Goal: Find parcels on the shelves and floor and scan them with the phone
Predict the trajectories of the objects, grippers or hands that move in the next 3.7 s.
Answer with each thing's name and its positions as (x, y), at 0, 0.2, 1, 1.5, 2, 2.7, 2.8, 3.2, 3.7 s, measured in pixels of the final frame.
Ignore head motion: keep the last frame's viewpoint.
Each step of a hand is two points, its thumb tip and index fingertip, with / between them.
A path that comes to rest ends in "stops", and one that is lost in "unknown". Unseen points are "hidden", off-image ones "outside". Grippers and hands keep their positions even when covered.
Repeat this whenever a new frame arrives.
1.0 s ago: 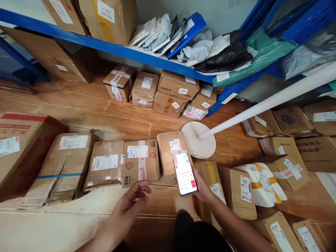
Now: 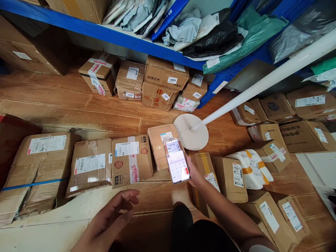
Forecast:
smartphone with lit screen: (176, 162) (176, 162) (174, 167) (163, 176) (139, 194) (129, 167) stops
left hand: (129, 207)/(135, 193) (131, 205)/(136, 193) (134, 204)/(138, 192) (119, 195)/(125, 187) (108, 209)/(114, 196) (111, 228)/(114, 224) (111, 228)/(114, 223) (112, 224)/(117, 220) (113, 226)/(118, 221)

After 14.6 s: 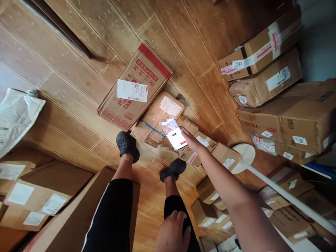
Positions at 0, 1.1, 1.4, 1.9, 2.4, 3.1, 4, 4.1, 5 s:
smartphone with lit screen: (175, 134) (175, 130) (173, 131) (173, 134) (173, 133) (174, 133) (163, 147) (159, 154) (155, 141)
left hand: (146, 149)/(150, 145) (177, 215)/(181, 208) (178, 215)/(182, 210) (176, 214)/(177, 208) (177, 214)/(178, 207) (177, 214)/(178, 207) (177, 214)/(179, 208) (178, 215)/(181, 210) (181, 212)/(183, 207)
right hand: (180, 130)/(174, 129) (183, 122)/(172, 122) (176, 143)/(173, 124) (176, 149)/(173, 127) (176, 149)/(173, 128) (177, 149)/(174, 127) (168, 165)/(164, 140) (163, 172)/(159, 146) (159, 153)/(157, 135)

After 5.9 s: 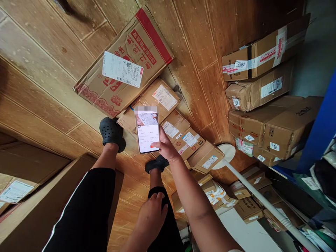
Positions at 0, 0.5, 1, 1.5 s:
smartphone with lit screen: (148, 130) (149, 129) (138, 128) (123, 133)
left hand: (166, 205)/(169, 200) (164, 205)/(167, 200) (161, 205)/(162, 199) (158, 207)/(159, 201)
right hand: (152, 144)/(151, 125) (150, 147)/(151, 122) (139, 148)/(141, 122) (124, 153)/(125, 127)

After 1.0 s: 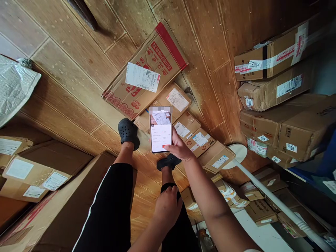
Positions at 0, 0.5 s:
smartphone with lit screen: (161, 130) (148, 134)
right hand: (164, 148)/(162, 124) (151, 152)/(150, 129)

